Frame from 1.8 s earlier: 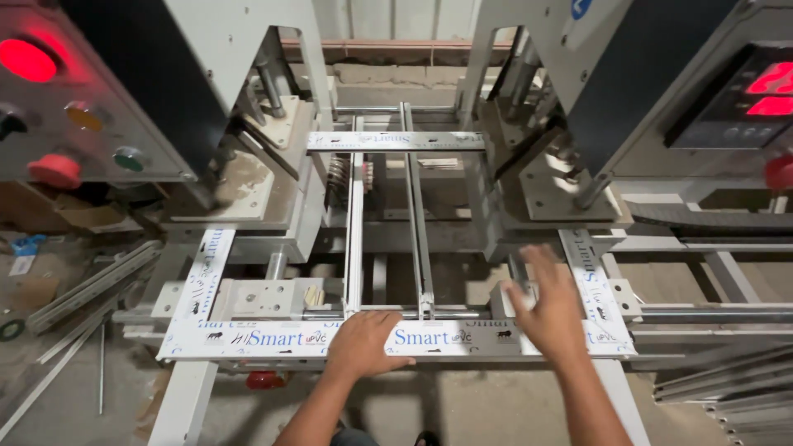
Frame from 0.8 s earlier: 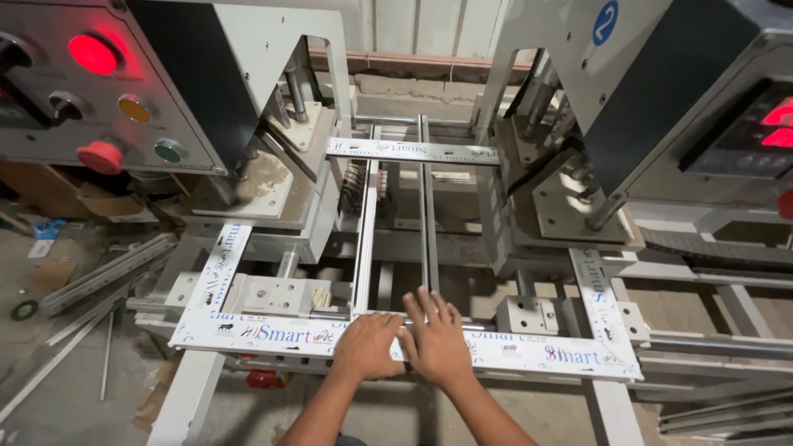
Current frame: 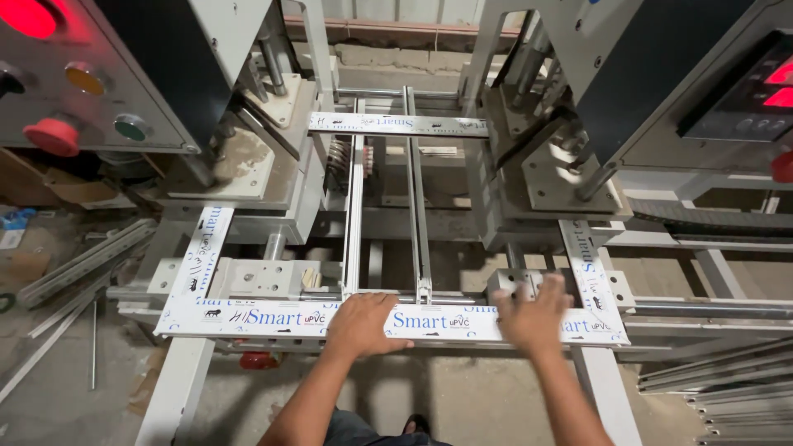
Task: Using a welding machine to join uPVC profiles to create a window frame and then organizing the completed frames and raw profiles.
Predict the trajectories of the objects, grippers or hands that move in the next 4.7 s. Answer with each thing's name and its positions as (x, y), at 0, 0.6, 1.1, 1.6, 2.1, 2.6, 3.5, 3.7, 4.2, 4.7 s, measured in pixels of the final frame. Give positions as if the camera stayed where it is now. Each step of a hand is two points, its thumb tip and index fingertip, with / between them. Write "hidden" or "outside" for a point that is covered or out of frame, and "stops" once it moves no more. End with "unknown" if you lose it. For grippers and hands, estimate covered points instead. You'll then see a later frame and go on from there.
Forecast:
white uPVC window frame: (395, 223) (397, 220) (395, 222) (386, 217) stops
left hand: (408, 347)/(393, 304) (404, 341)/(391, 302) (402, 339)/(390, 283) (401, 341)/(390, 302) (374, 347)/(370, 304) stops
right hand: (500, 298)/(515, 281) (396, 317)/(416, 309) (399, 315)/(420, 312) (397, 312)/(416, 308) (399, 305)/(416, 310) stops

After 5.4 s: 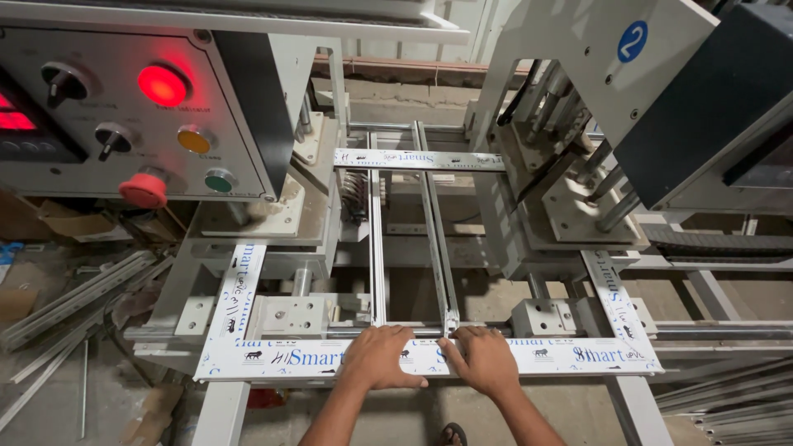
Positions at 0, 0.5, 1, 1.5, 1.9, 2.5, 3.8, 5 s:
left hand: (422, 388)/(408, 340) (423, 388)/(409, 337) (422, 384)/(411, 335) (402, 380)/(421, 340) (401, 377)/(421, 337) (400, 376)/(420, 336) (420, 379)/(415, 337) (422, 379)/(412, 333)

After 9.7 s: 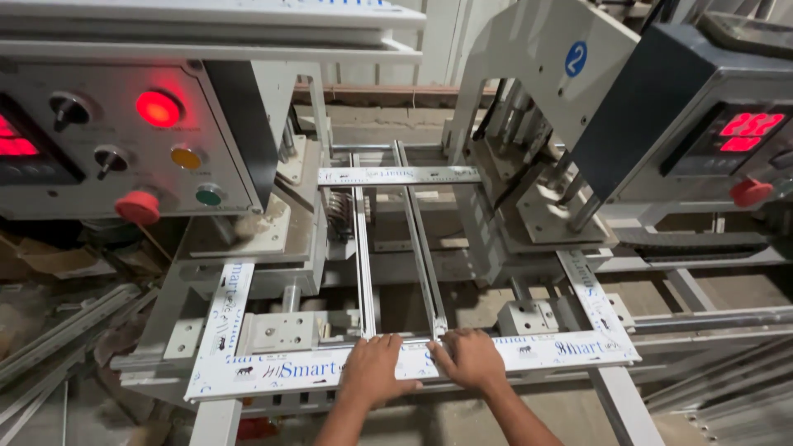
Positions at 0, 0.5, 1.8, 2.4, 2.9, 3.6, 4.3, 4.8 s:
white uPVC window frame: (406, 263) (405, 265) (399, 263) (401, 278) (333, 287) (490, 362) outside outside
left hand: (418, 388)/(397, 346) (417, 391)/(394, 355) (313, 396)/(307, 349) (313, 416)/(305, 367) (272, 415)/(268, 405) outside outside outside
right hand: (431, 346)/(445, 345) (432, 348)/(446, 348) (492, 374)/(491, 342) (490, 398)/(492, 363) (468, 417)/(471, 393) outside unknown

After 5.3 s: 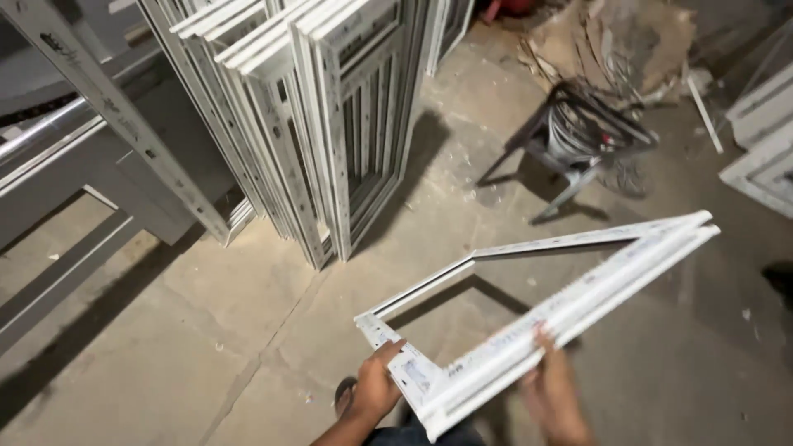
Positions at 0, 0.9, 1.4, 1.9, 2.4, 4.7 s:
white uPVC window frame: (502, 304) (428, 78) (396, 79) (380, 67) (396, 88) hidden
left hand: (410, 368)/(405, 339) (403, 129)/(390, 120) (370, 112)/(358, 104) (350, 107)/(327, 106) (363, 166)/(355, 179) unknown
right hand: (546, 321)/(522, 317) (429, 64)/(425, 70) (395, 66)/(392, 71) (377, 47)/(378, 60) (449, 153)/(449, 154) unknown

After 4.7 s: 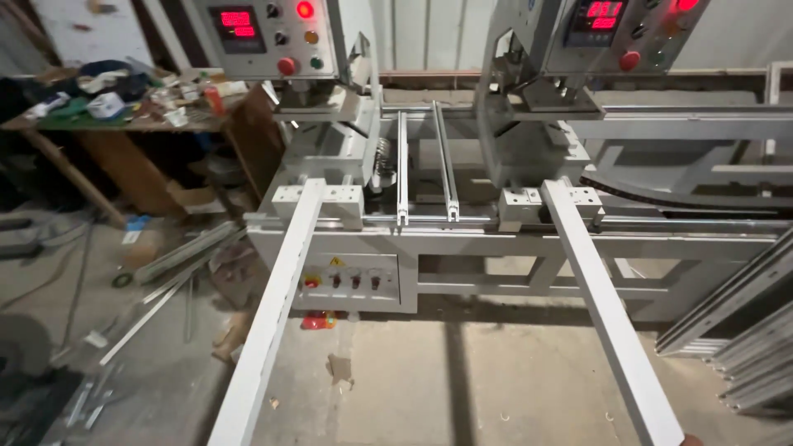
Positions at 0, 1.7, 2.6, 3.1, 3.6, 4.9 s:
white uPVC profile: (445, 161) (389, 121) (433, 108) (436, 103) (423, 84) (423, 84)

